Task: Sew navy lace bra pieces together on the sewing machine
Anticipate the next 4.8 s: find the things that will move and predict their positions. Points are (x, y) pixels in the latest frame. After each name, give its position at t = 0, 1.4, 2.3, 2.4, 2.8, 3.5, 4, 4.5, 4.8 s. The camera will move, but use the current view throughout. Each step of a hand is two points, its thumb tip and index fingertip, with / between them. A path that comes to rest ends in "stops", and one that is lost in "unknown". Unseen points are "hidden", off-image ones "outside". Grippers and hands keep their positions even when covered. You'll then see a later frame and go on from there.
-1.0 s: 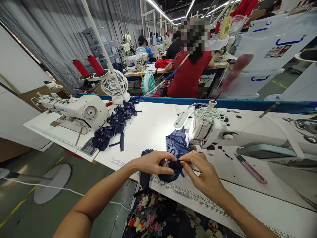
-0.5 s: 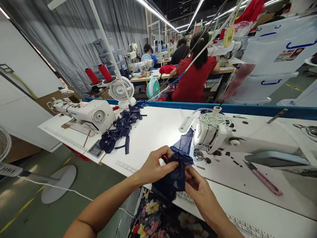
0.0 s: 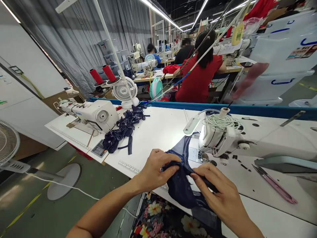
navy lace bra: (183, 175) (187, 181) (188, 183) (188, 183) (188, 178) (158, 176) (153, 142) (166, 148) (171, 142)
left hand: (177, 166)/(180, 162) (186, 171)/(187, 170) (188, 174)/(192, 174) (189, 173)/(190, 174) (184, 165)/(184, 166) (150, 153)/(149, 156) (161, 160)/(165, 162) (182, 174)/(184, 175) (194, 166)/(195, 164)
right hand: (195, 177)/(191, 173) (194, 176)/(191, 175) (198, 180)/(191, 179) (199, 180)/(192, 177) (201, 181)/(194, 178) (162, 156)/(160, 159) (173, 149)/(169, 151) (209, 169)/(193, 163) (222, 171)/(210, 168)

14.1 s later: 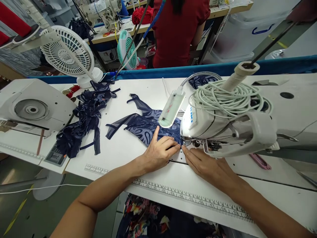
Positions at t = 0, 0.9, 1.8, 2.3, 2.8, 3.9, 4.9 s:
navy lace bra: (150, 127) (150, 129) (150, 127) (150, 126) (149, 125) (146, 158) (201, 216)
left hand: (169, 148)/(180, 147) (177, 151)/(181, 149) (177, 147)/(182, 143) (178, 147)/(182, 146) (175, 144)/(178, 146) (174, 170)/(178, 172) (208, 203)/(194, 186)

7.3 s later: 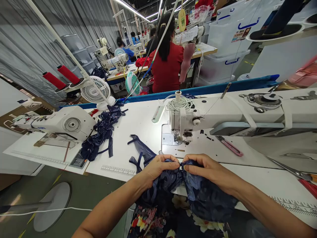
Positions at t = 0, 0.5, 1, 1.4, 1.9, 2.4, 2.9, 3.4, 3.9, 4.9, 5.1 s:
navy lace bra: (182, 178) (181, 178) (156, 166) (151, 174) (147, 173) (148, 176) (129, 172) (158, 163) (158, 159) (160, 154) (160, 154)
left hand: (182, 165)/(178, 166) (175, 158)/(175, 160) (144, 157)/(146, 158) (147, 167)/(144, 159) (140, 158)/(141, 160) (133, 157)/(137, 159) (140, 143)/(143, 149) (171, 145)/(171, 140) (173, 156)/(175, 149) (174, 149)/(176, 144) (173, 148)/(175, 144)
right hand: (182, 165)/(186, 171) (186, 164)/(187, 167) (161, 166)/(155, 154) (154, 158)/(150, 158) (151, 163)/(150, 162) (146, 156)/(146, 158) (139, 156)/(145, 163) (175, 153)/(175, 153) (183, 145)/(176, 144) (185, 151)/(178, 150) (185, 151)/(178, 149)

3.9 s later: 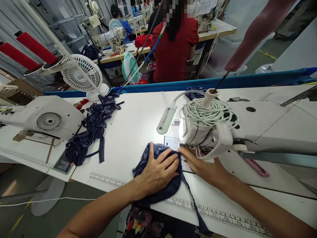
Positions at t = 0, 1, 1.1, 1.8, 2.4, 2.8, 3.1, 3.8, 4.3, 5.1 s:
navy lace bra: (158, 173) (162, 165) (161, 165) (160, 154) (163, 157) (163, 159) (164, 160) (166, 155) stops
left hand: (178, 171)/(181, 161) (180, 162)/(182, 155) (179, 160)/(181, 153) (160, 155)/(166, 156) (174, 157)/(179, 157) (173, 158)/(181, 158) (174, 160)/(182, 159) (174, 156)/(180, 158) (173, 158)/(181, 159) (173, 157)/(178, 159)
right hand: (191, 155)/(181, 153) (194, 164)/(184, 161) (193, 164)/(185, 160) (210, 196)/(196, 188) (203, 169)/(185, 168) (205, 170)/(186, 169) (207, 171)/(188, 170) (203, 177)/(182, 166) (205, 176)/(185, 169) (196, 180)/(181, 169)

